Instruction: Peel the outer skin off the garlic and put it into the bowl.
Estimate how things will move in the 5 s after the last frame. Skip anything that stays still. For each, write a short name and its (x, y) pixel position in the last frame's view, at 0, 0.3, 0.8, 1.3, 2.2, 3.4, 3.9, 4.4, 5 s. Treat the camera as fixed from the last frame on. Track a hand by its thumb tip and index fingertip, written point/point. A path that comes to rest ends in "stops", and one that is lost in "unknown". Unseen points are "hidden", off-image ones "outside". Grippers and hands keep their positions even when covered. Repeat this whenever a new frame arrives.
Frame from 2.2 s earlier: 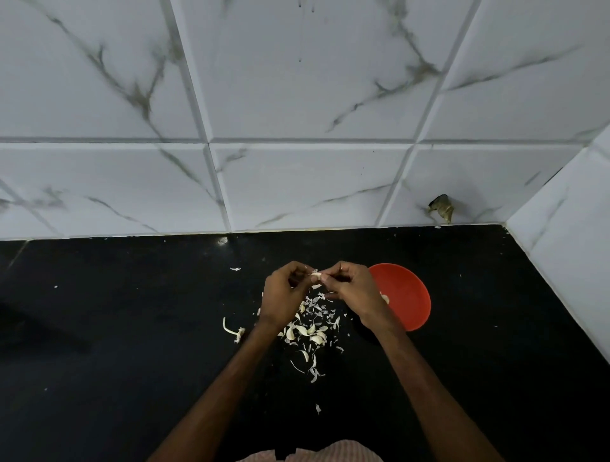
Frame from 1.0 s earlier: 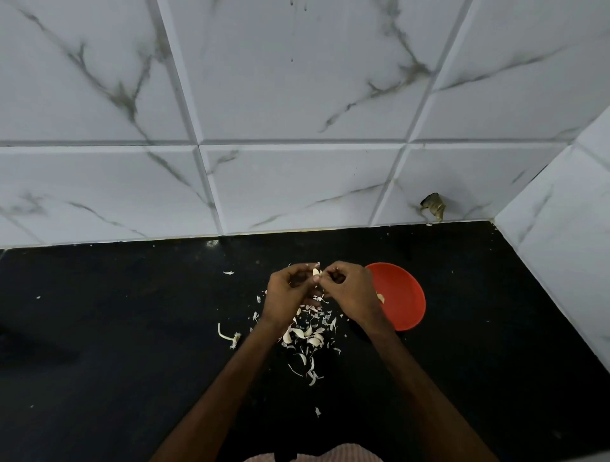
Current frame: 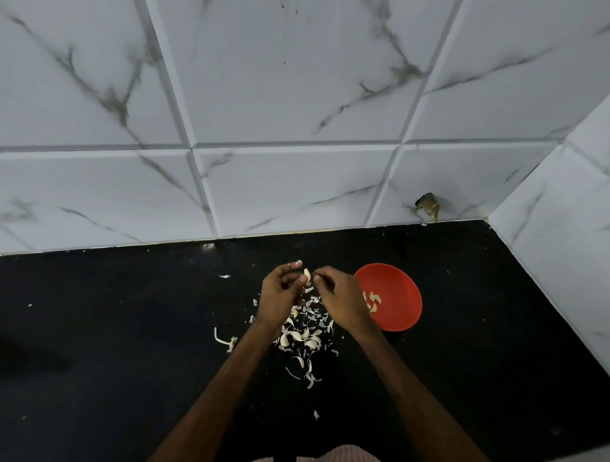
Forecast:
garlic clove: hidden hidden hidden hidden hidden (283, 309) (292, 306) (297, 308) (292, 303)
left hand: (305, 279)/(302, 266) (307, 279)/(302, 265) (307, 280)/(300, 260) (309, 282)/(307, 265) (306, 291)/(305, 283) (282, 312)/(284, 308) (288, 309)/(290, 315) (295, 311)/(295, 316) (295, 307)/(297, 315)
right hand: (317, 278)/(310, 277) (315, 275)/(311, 274) (313, 277)/(306, 263) (315, 274)/(315, 271) (309, 290)/(309, 282) (343, 305)/(337, 299) (291, 311)/(294, 316) (302, 306)/(299, 322) (296, 296)/(288, 319)

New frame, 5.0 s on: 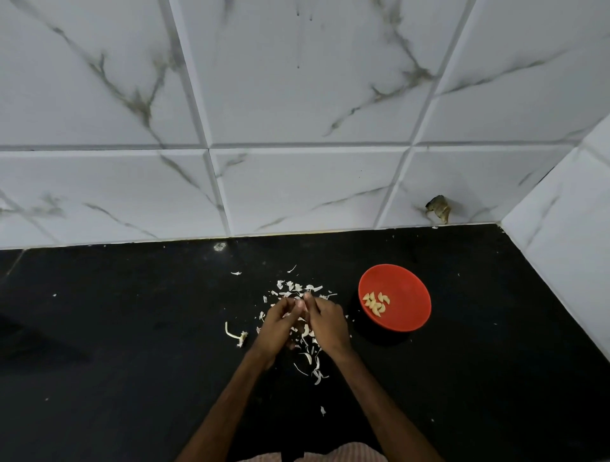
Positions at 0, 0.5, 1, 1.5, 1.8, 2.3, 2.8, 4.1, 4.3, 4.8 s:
garlic clove: (301, 299) (297, 293) (296, 302) (299, 296) (302, 294) (301, 300) (295, 293) (298, 280) (296, 280) (301, 273)
left hand: (304, 303)/(306, 311) (298, 296)/(302, 304) (291, 303)/(298, 301) (297, 298)/(299, 304) (300, 298)/(304, 308) (301, 297)/(308, 300) (296, 303)/(303, 311) (298, 283)/(298, 290) (297, 281)/(301, 288) (303, 279)/(308, 280)
right hand: (306, 292)/(297, 314) (301, 289)/(292, 301) (308, 305)/(306, 318) (299, 293)/(299, 307) (306, 288)/(300, 308) (310, 287)/(295, 297) (297, 290)/(304, 303) (301, 280)/(306, 268) (301, 277)/(303, 268) (312, 274)/(305, 260)

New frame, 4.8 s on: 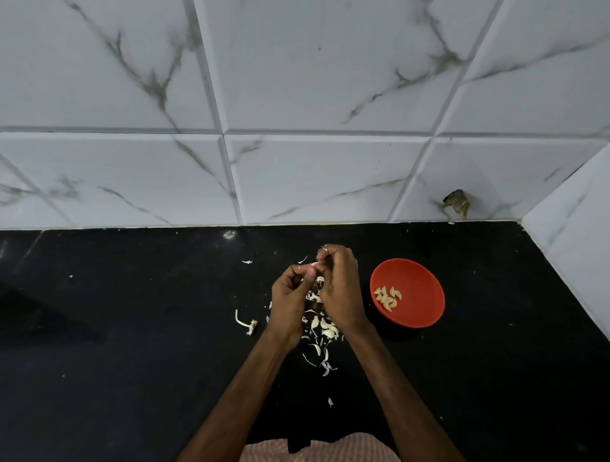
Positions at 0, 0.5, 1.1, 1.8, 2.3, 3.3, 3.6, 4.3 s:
left hand: (316, 271)/(321, 272) (320, 272)/(329, 266) (306, 266)/(322, 270) (306, 268)/(317, 271) (308, 273)/(316, 285) (306, 276)/(310, 283) (306, 271)/(309, 285) (312, 275)/(316, 286)
right hand: (325, 266)/(319, 252) (327, 264)/(326, 255) (346, 254)/(340, 257) (322, 265)/(318, 264) (323, 272)/(321, 275) (325, 269)/(325, 261) (324, 273)/(329, 271) (319, 265)/(319, 280)

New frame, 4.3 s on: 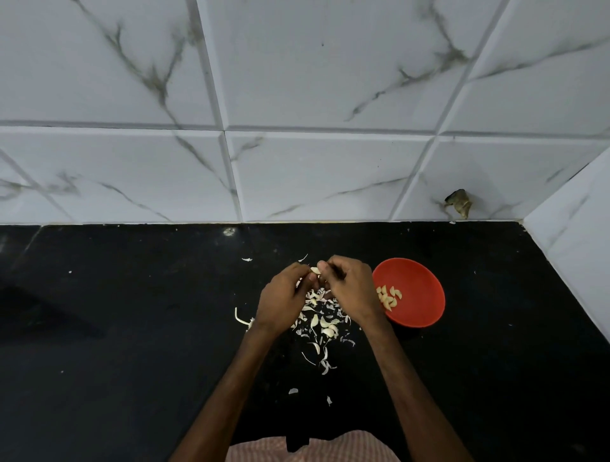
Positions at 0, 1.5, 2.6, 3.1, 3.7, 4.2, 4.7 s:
garlic clove: (315, 271) (313, 267) (308, 274) (309, 275) (304, 274) (303, 270) (299, 271)
left hand: (312, 273)/(317, 285) (307, 270)/(309, 266) (306, 270)/(308, 277) (305, 267)/(307, 291) (302, 267)/(302, 287) (300, 259)/(298, 286) (294, 259)/(306, 285)
right hand: (320, 263)/(319, 278) (317, 261)/(316, 266) (304, 272)/(312, 277) (308, 275)/(317, 276) (308, 269)/(310, 284) (309, 263)/(307, 269) (302, 270)/(300, 266)

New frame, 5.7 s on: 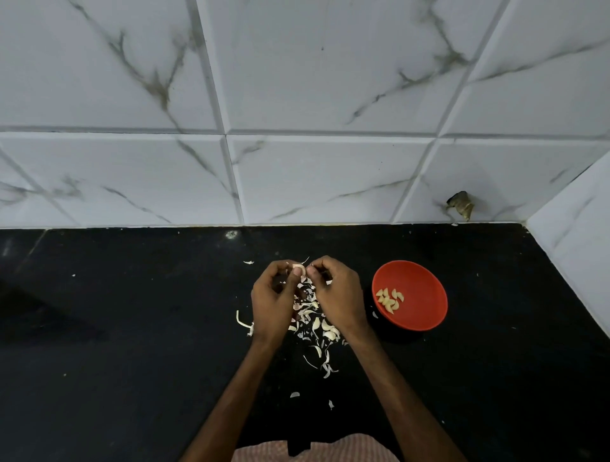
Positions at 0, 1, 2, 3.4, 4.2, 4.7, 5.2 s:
left hand: (297, 269)/(300, 267) (300, 271)/(301, 283) (289, 276)/(295, 274) (318, 322)/(316, 318) (308, 312)/(309, 309) (321, 307)/(323, 327) (320, 305)/(323, 321)
right hand: (308, 267)/(308, 271) (307, 270)/(305, 276) (318, 270)/(307, 274) (322, 309)/(320, 314) (332, 310)/(324, 311) (323, 315)/(326, 319) (325, 299)/(319, 322)

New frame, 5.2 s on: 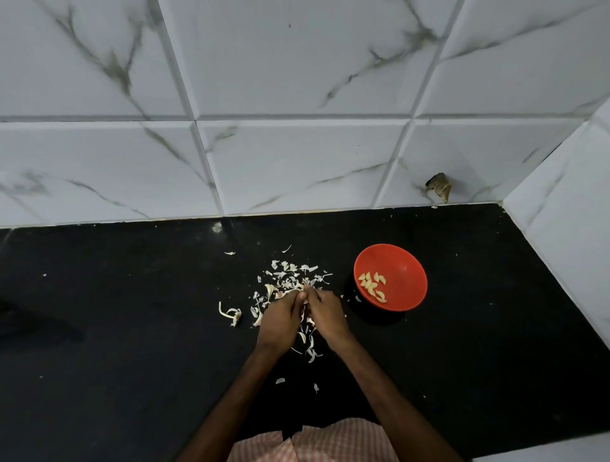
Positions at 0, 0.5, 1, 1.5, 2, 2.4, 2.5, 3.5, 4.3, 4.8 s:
garlic clove: (304, 291) (303, 285) (303, 287) (302, 288) (302, 286) (302, 288) (304, 285) (300, 277) (298, 275) (303, 280)
left hand: (301, 291)/(305, 308) (296, 282)/(304, 302) (297, 287)/(301, 307) (298, 287)/(295, 307) (297, 281)/(297, 306) (298, 285)/(289, 304) (298, 283)/(293, 304) (298, 280)/(300, 299) (295, 276)/(306, 272) (302, 277)/(307, 299)
right hand: (306, 286)/(300, 308) (306, 275)/(304, 296) (305, 289)/(304, 284) (306, 287)/(310, 293) (304, 283)/(308, 296) (304, 288)/(308, 308) (305, 280)/(311, 301) (303, 273)/(305, 294) (317, 265)/(309, 264) (305, 280)/(304, 276)

